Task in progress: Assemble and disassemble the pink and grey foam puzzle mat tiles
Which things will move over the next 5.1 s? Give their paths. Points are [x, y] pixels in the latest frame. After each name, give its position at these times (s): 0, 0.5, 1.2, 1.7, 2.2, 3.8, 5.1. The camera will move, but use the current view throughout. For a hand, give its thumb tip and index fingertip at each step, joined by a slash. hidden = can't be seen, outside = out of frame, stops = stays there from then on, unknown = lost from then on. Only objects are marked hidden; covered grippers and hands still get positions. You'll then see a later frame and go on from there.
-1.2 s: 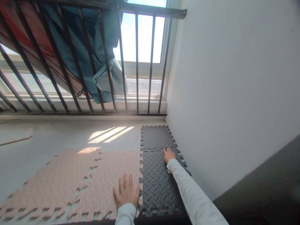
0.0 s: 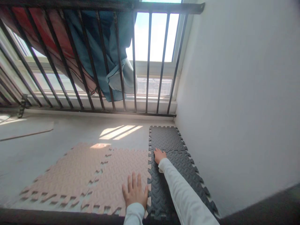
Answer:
pink foam puzzle tile: [71, 170] [71, 170] [71, 170] [71, 170] [72, 168] hidden [133, 137]
left hand: [143, 186]/[139, 174] [144, 185]/[139, 173] [144, 184]/[140, 173] [142, 184]/[138, 173] [81, 191]/[82, 181] unknown
right hand: [157, 156]/[153, 152] [152, 152]/[150, 149] [171, 175]/[166, 162] [188, 192]/[189, 178] [182, 195]/[181, 175] [181, 196]/[181, 175] [183, 200]/[182, 177]

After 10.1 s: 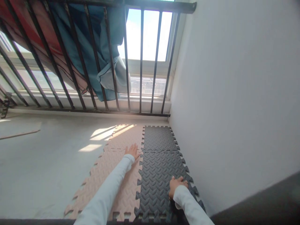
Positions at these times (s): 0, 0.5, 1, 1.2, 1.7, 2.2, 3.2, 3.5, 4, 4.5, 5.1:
left hand: [138, 153]/[136, 146] [148, 148]/[145, 142] [136, 150]/[130, 145] [133, 152]/[127, 147] [122, 153]/[117, 148] [130, 173]/[123, 158] [130, 176]/[124, 160] [131, 176]/[124, 159] [129, 177]/[123, 160] stops
right hand: [172, 197]/[174, 177] [172, 199]/[173, 177] [171, 197]/[174, 177] [172, 199]/[174, 177] [172, 198]/[174, 176] [166, 184]/[166, 168] [139, 138]/[142, 134] [140, 137]/[143, 131] [138, 134]/[143, 130] [138, 130]/[142, 129] [141, 129]/[143, 129]

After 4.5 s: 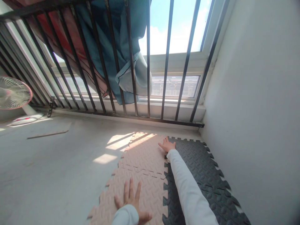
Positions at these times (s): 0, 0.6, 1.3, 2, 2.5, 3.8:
left hand: [147, 218]/[139, 183] [147, 218]/[139, 184] [149, 215]/[140, 182] [149, 212]/[140, 181] [149, 208]/[140, 180] outside
right hand: [159, 143]/[163, 140] [162, 142]/[164, 141] [157, 195]/[159, 177] [152, 188]/[155, 176] [148, 187]/[155, 175] outside

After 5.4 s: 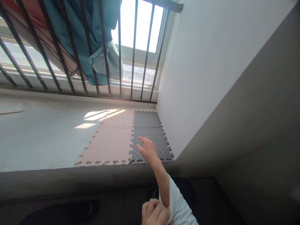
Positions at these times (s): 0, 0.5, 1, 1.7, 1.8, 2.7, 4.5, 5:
pink foam puzzle tile: [109, 144] [109, 144] [109, 144] [109, 144] [109, 144] [110, 146] [108, 140] [107, 137]
right hand: [138, 144]/[137, 138] [143, 140]/[141, 137] [133, 154]/[131, 148] [146, 155]/[149, 142] [146, 156]/[147, 140] [146, 157]/[145, 141] stops

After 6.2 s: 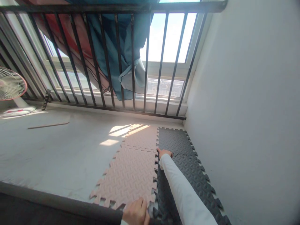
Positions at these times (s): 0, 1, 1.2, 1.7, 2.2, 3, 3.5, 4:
pink foam puzzle tile: [142, 136] [142, 136] [142, 136] [142, 136] [142, 136] [143, 136] [142, 127] hidden
pink foam puzzle tile: hidden [58, 139] [67, 141] [78, 169] [86, 166] stops
right hand: [160, 153]/[157, 149] [171, 159]/[170, 149] [175, 164]/[173, 156] [173, 170]/[171, 162] [164, 162]/[164, 153] stops

